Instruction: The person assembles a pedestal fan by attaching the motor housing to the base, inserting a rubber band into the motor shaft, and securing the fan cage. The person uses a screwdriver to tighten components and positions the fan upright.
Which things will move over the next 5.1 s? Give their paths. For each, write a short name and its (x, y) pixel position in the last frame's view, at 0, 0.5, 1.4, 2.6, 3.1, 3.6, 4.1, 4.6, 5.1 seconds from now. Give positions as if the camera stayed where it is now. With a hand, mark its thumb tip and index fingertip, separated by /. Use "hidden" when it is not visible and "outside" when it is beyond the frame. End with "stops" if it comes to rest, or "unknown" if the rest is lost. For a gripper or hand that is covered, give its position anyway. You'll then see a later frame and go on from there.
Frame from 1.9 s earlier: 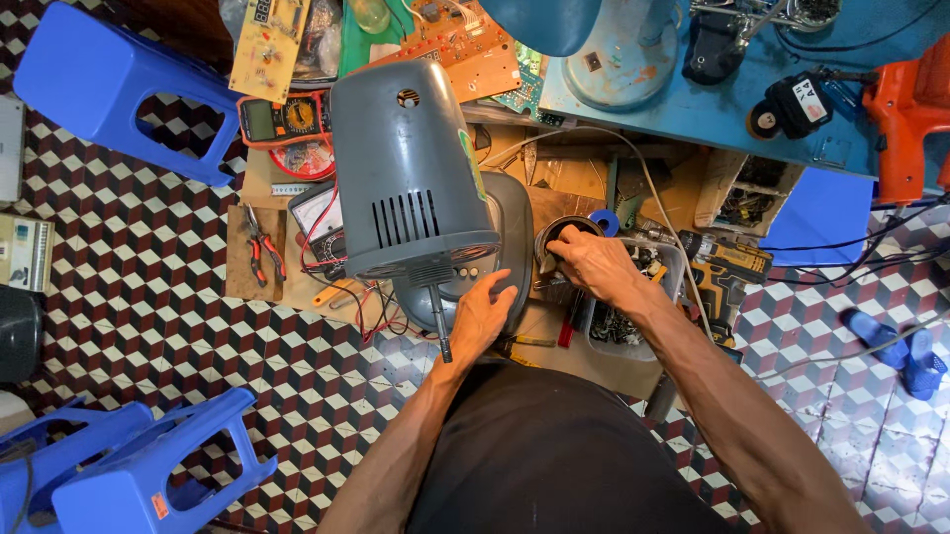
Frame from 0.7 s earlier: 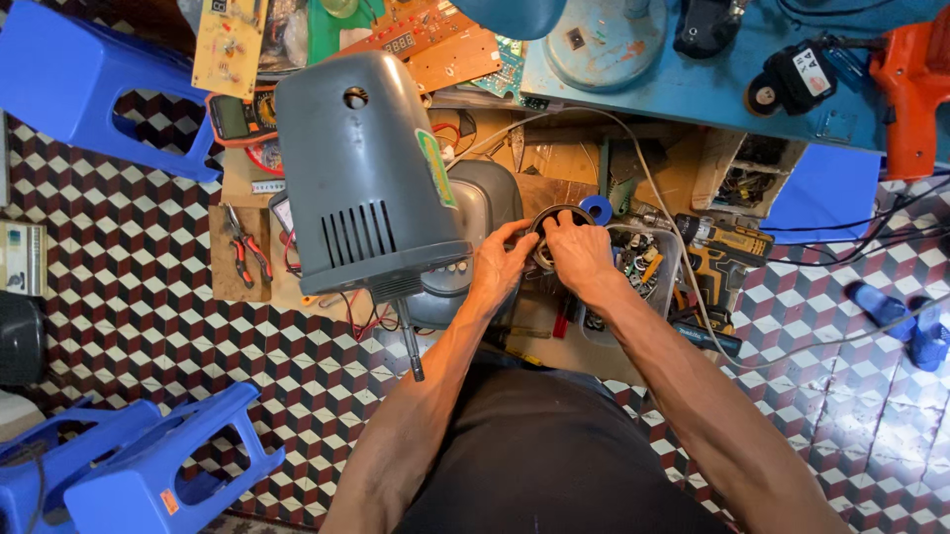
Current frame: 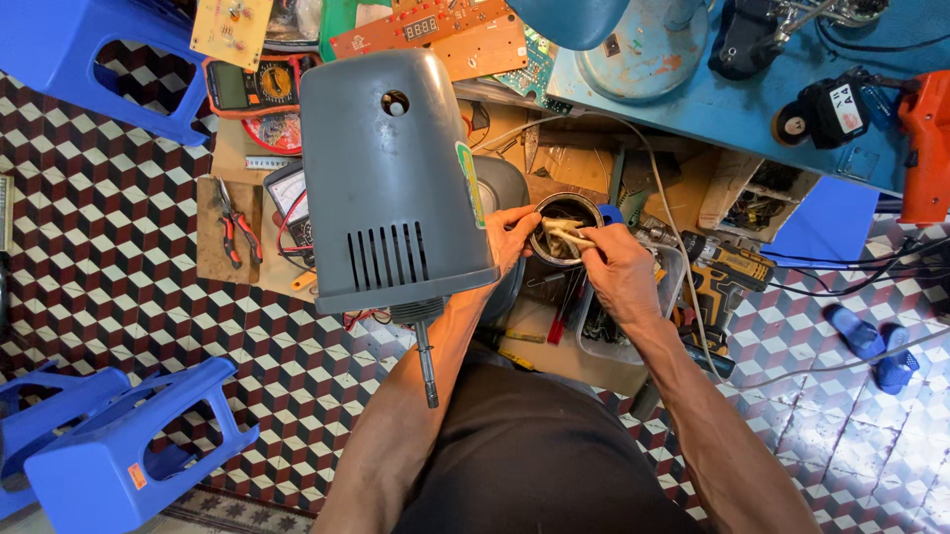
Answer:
bundle of cream bands: (564, 234) (582, 233) (538, 268) (520, 280) (515, 274) (583, 257) stops
left hand: (539, 210)/(543, 206) (534, 220)/(534, 213) (557, 255)/(539, 239) (532, 250)/(525, 281) (528, 247)/(526, 261) (585, 262)/(584, 241) (578, 254)/(575, 251) (571, 273)/(581, 236) (567, 261)/(569, 260)
right hand: (585, 245)/(583, 232) (609, 241)/(602, 245) (536, 295)/(535, 280) (566, 267)/(571, 263) (559, 251)/(557, 245) (628, 256)/(624, 245) (649, 274)/(630, 256) (618, 273)/(628, 254) (626, 277)/(641, 263)

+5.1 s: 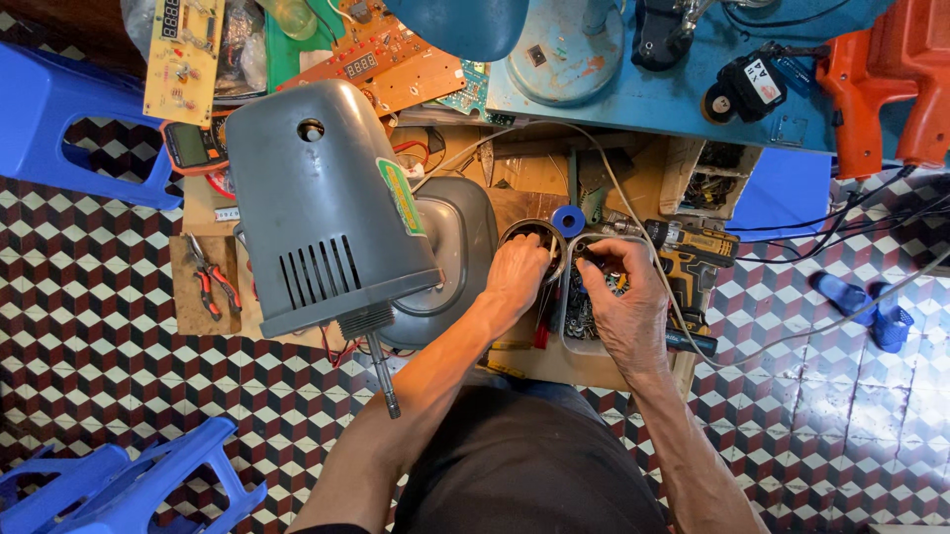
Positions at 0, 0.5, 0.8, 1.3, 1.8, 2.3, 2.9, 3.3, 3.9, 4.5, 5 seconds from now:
gray fan body with motor and base: (350, 230) (350, 230) (350, 230) (350, 230) (350, 230) (350, 230) (350, 230) (350, 230) (376, 216) (375, 228) (380, 226)
small black oscillation knob: (594, 257) (570, 240) (564, 231) (531, 223) (550, 305) (565, 325) (449, 132) (324, 64) (337, 55) (322, 87) (302, 93)
bundle of cream bands: (552, 255) (526, 252) stops
left hand: (536, 262)/(539, 261) (534, 234)/(549, 211) (535, 229)/(546, 211) (500, 244)/(515, 225) (528, 289)/(550, 293) (538, 324)/(564, 305) (407, 338)/(417, 351) (237, 211)/(251, 170) (267, 110)/(276, 57) (241, 131)/(263, 79) (243, 129)/(266, 76)
right hand: (584, 265)/(596, 249) (567, 251)/(578, 233) (558, 243)/(562, 222) (548, 230)/(551, 200) (546, 319)/(554, 309) (560, 353)/(564, 343) (462, 144)/(470, 102) (297, 66)/(271, 13) outside (293, 43)/(328, 33) outside

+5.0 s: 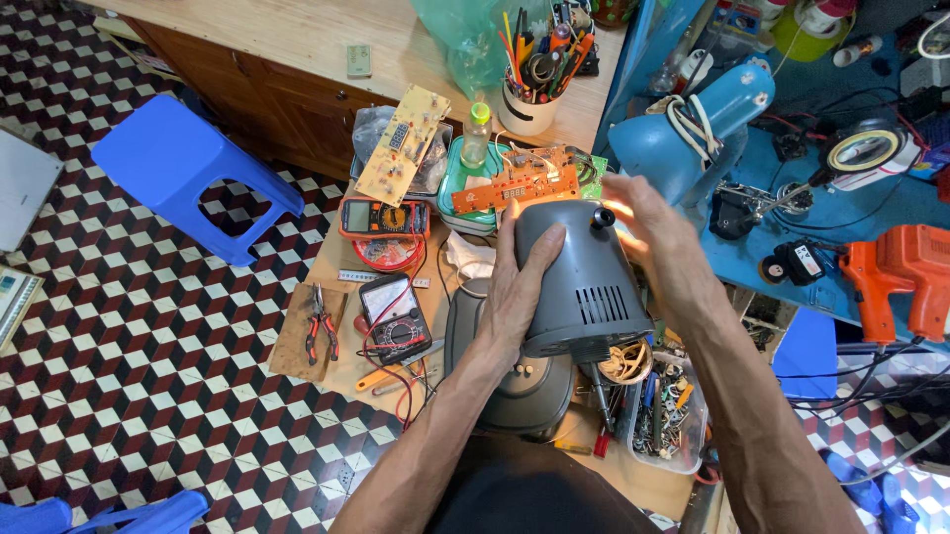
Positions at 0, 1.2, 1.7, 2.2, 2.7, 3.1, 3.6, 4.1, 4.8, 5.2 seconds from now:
small black oscillation knob: (603, 220) (603, 220) (603, 220) (603, 220) (603, 220) (603, 220) (603, 220) (603, 220) (552, 245) (553, 248)
left hand: (552, 234)/(509, 203) (554, 249)/(508, 210) (430, 390)/(403, 377) (413, 434)/(383, 427) (439, 429)/(426, 410) (470, 449)/(464, 430) (460, 366)/(463, 346) (555, 256)/(530, 210) (562, 250)/(545, 218) (566, 244)/(554, 216)
right hand: (634, 182)/(604, 178) (590, 234)/(609, 194) (532, 432)/(528, 415) (528, 425)/(527, 410) (509, 421)/(519, 400) (520, 454)/(530, 434) (515, 456)/(521, 442) (516, 474)/(527, 459) (511, 479)/(521, 463) (523, 467)/(529, 453)

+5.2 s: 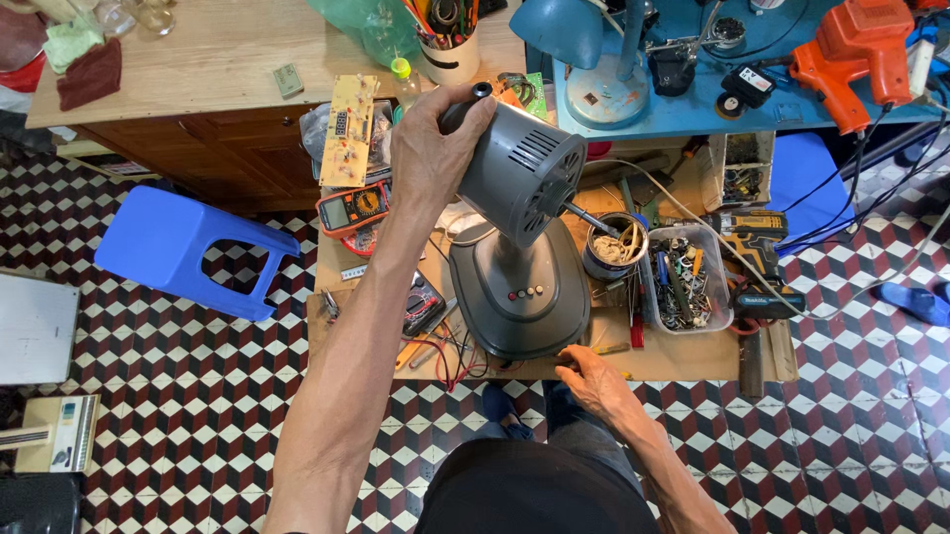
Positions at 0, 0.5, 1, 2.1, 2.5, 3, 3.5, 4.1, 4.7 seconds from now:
small black oscillation knob: (471, 101) (483, 90) (500, 85) (524, 67) (528, 91) stops
left hand: (491, 107)/(476, 95) (502, 100)/(488, 88) (518, 95)/(503, 76) (534, 77)/(514, 71) (506, 150)/(476, 144) (522, 190)/(471, 149) (504, 187)/(466, 162) (460, 290)/(474, 283) (490, 311)/(499, 303)
right hand: (559, 367)/(563, 356) (642, 181)/(616, 182) (561, 142)/(563, 134) (550, 152)/(572, 124) (546, 136)/(555, 128) (550, 184)/(565, 127) (601, 167)/(601, 144) (615, 294)/(588, 302) (610, 288)/(586, 291)

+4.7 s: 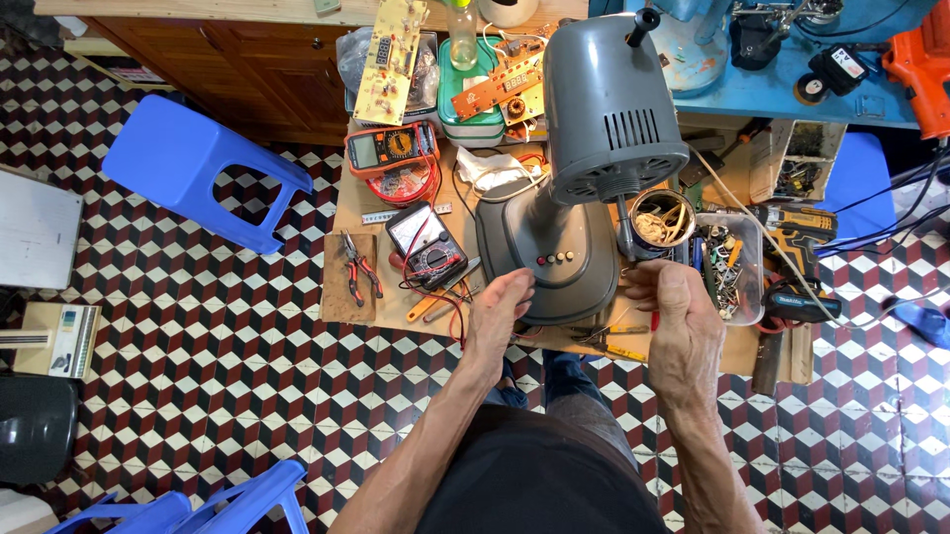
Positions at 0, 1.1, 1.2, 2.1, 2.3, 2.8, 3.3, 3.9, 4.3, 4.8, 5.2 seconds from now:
left hand: (526, 277)/(533, 270) (624, 230)/(647, 238) (627, 233)/(650, 242) (582, 237)/(599, 239) (492, 254)/(503, 258) (443, 324)/(457, 323) (462, 307)/(476, 306) (480, 308)/(493, 309) (497, 313)/(510, 315) (497, 306)/(511, 308) (523, 291)/(531, 302)
right hand: (675, 270)/(640, 270) (682, 300)/(652, 298) (680, 298)/(651, 299) (665, 301)/(639, 303) (586, 308)/(598, 296) (540, 309)/(542, 294) (542, 313)/(545, 301) (539, 313)/(543, 301) (529, 311)/(531, 289) (525, 315)/(529, 290) (561, 348)/(566, 329)

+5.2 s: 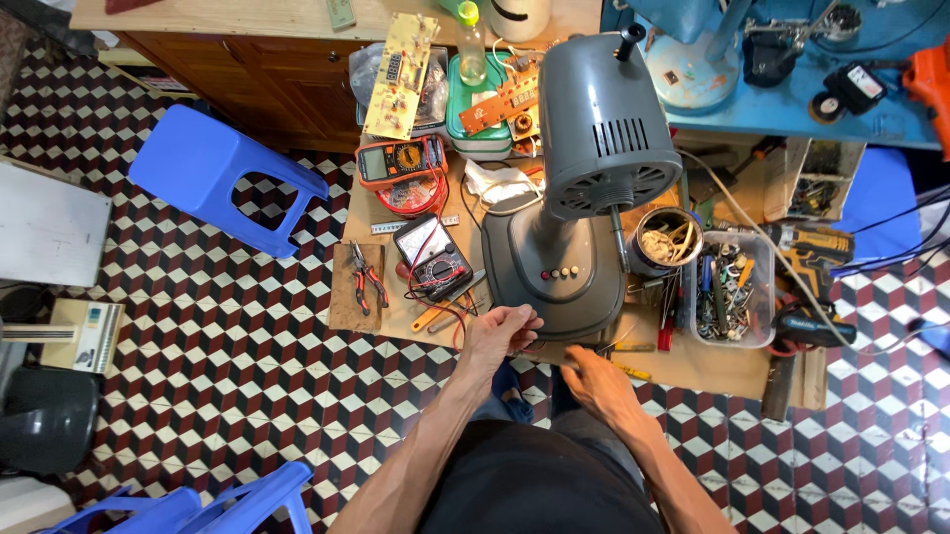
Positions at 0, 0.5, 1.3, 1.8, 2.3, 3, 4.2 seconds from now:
left hand: (524, 307)/(532, 318) (541, 306)/(546, 291) (523, 340)/(555, 358) (683, 481)/(718, 451) outside outside outside
right hand: (563, 365)/(569, 346) (638, 361)/(615, 385) (618, 390)/(610, 386) outside outside outside outside

